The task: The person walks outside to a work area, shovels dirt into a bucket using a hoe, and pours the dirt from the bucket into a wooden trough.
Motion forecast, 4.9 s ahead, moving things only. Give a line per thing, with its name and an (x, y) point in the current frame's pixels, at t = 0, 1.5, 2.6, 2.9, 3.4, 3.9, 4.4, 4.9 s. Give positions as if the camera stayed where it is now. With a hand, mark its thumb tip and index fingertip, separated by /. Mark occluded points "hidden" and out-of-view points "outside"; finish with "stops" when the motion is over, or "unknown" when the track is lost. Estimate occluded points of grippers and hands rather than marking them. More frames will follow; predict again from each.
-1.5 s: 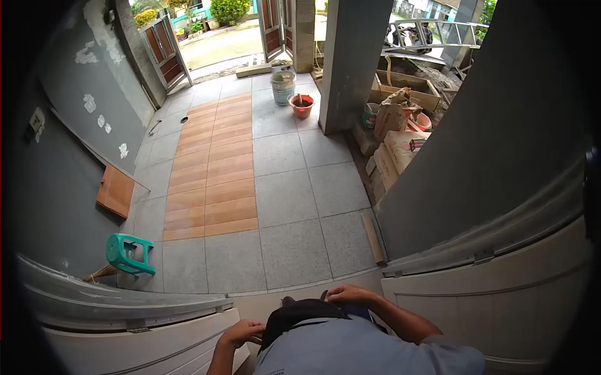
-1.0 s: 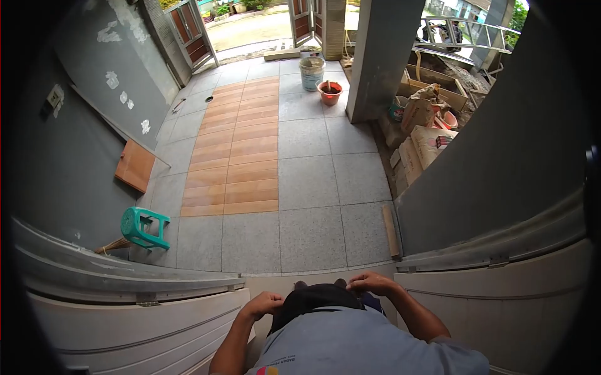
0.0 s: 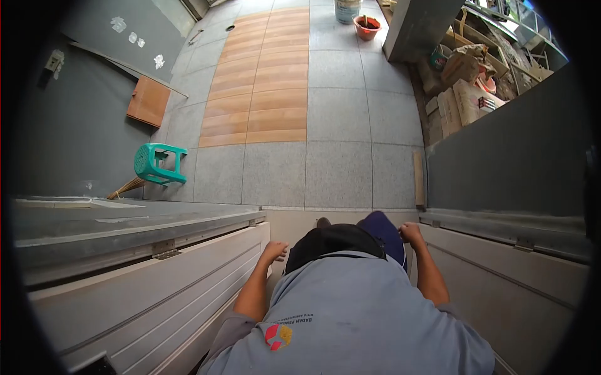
left hand: (288, 244)/(287, 248) (300, 108)/(297, 116) (286, 47)/(287, 50) (290, 37)/(292, 40) outside outside outside outside
right hand: (400, 227)/(398, 230) (395, 125)/(395, 123) (361, 27)/(361, 30) (351, 10)/(351, 12) (344, 14)/(346, 18) outside outside outside

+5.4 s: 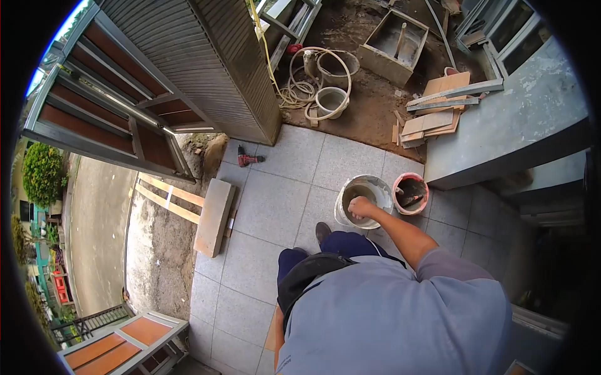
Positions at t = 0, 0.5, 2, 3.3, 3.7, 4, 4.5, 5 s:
left hand: (287, 302)/(288, 302) (231, 229)/(232, 234) (289, 103)/(286, 110) (344, 73)/(340, 80) (357, 45)/(355, 50) (358, 49)/(356, 54) (373, 33)/(373, 38) (358, 41)/(358, 46)
right hand: (349, 210)/(351, 214) (348, 234)/(352, 236) (376, 150)/(373, 155) (424, 89)/(423, 92) (426, 79)/(425, 83) (425, 68)/(424, 71) (429, 60)/(429, 63) (415, 36)/(414, 39)

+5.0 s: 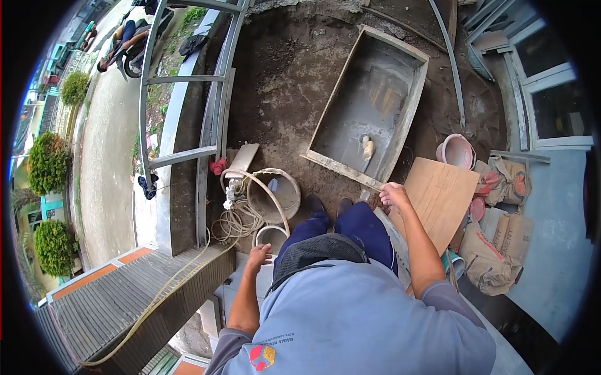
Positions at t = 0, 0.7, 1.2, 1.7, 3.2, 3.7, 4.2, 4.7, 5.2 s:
hoe with wooden handle: (367, 150) (368, 150) (363, 153) (353, 163) (380, 139) (379, 139) (381, 141) (378, 138) (343, 100)
pink bucket with yellow wire handle: (456, 152) (456, 152) (456, 152) (456, 152) (464, 149) (450, 163) (459, 146) (470, 121) (459, 126)
left hand: (270, 244)/(272, 249) (277, 244)/(280, 250) (280, 225)/(281, 231) (317, 193)/(313, 194) (378, 152)/(370, 153) (381, 150)/(373, 151) (388, 154)/(385, 155) (382, 166)/(374, 166) (328, 154)/(320, 149)
right hand: (383, 185)/(381, 189) (361, 138)/(363, 144) (355, 150)/(358, 152) (342, 175)/(344, 181) (470, 150)/(469, 154) (471, 158)/(475, 162) (477, 141)/(476, 145) (484, 121)/(483, 125) (496, 113)/(497, 119)

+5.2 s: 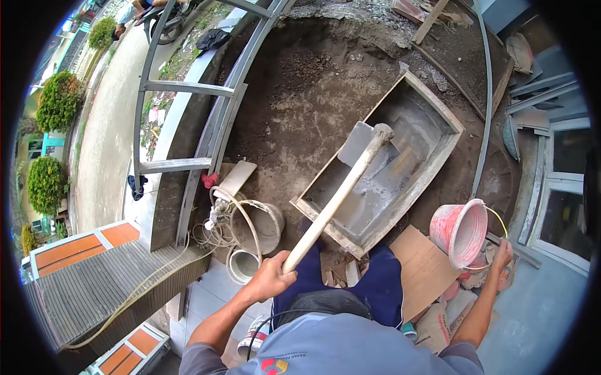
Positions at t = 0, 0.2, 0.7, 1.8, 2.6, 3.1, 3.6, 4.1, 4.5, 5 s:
hoe with wooden handle: (342, 192) (287, 182) (227, 163) (250, 68) (270, 60) (315, 50) (332, 54) (311, 56) (274, 82) (275, 77)
pink bucket with yellow wire handle: (460, 233) (462, 235) (445, 189) (341, 72) (417, 47) (442, 70) (422, 83) stops
left hand: (295, 274)/(291, 259) (255, 259)/(256, 247) (220, 219)/(221, 215) (228, 92)/(227, 95) (248, 77)/(246, 78) (300, 55)/(296, 57) (320, 60)/(315, 61) (296, 80)/(289, 81) (279, 107)/(274, 112) (271, 104)/(266, 106)
right hand: (503, 239)/(501, 244) (509, 240)/(506, 245) (487, 185)/(486, 186) (344, 49)/(349, 52) (454, 25)/(458, 31) (446, 63)/(448, 67) (350, 50)/(353, 62) (319, 44)/(320, 48) (272, 74)/(274, 77) (279, 58)/(281, 62)

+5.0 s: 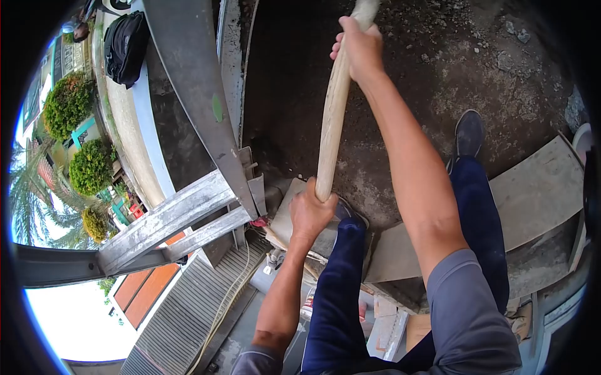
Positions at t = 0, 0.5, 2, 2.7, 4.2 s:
hoe with wooden handle: (336, 98) (373, 131) (348, 158) (365, 164) (409, 181)
left hand: (334, 195)/(322, 194) (353, 235)/(342, 234) (352, 254)/(342, 253) (376, 272)/(367, 270) (372, 296)/(358, 284)
right hand: (341, 23)/(348, 28) (369, 67)/(375, 69) (331, 100)/(341, 101) (346, 128)/(354, 129) (411, 124)/(412, 133)

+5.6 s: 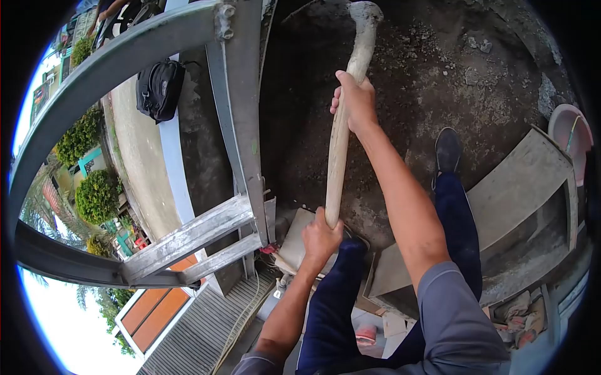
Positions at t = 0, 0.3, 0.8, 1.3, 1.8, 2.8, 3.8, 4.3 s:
hoe with wooden handle: (344, 112) (334, 149) (339, 95) (358, 131) (313, 107) (312, 149) (307, 180) (339, 187)
left hand: (342, 223)/(328, 219) (365, 238)/(354, 239) (320, 193)/(309, 191) (355, 238)/(345, 235) (332, 190)/(324, 190) (366, 218)/(359, 224) (346, 239)/(340, 242) (364, 262)/(354, 262)
right hand: (338, 76)/(343, 81) (319, 123)/(325, 125) (340, 60)/(343, 65) (349, 110)/(353, 113) (305, 73)/(312, 76) (291, 124)/(298, 124) (287, 156)/(293, 155) (319, 158)/(325, 158)

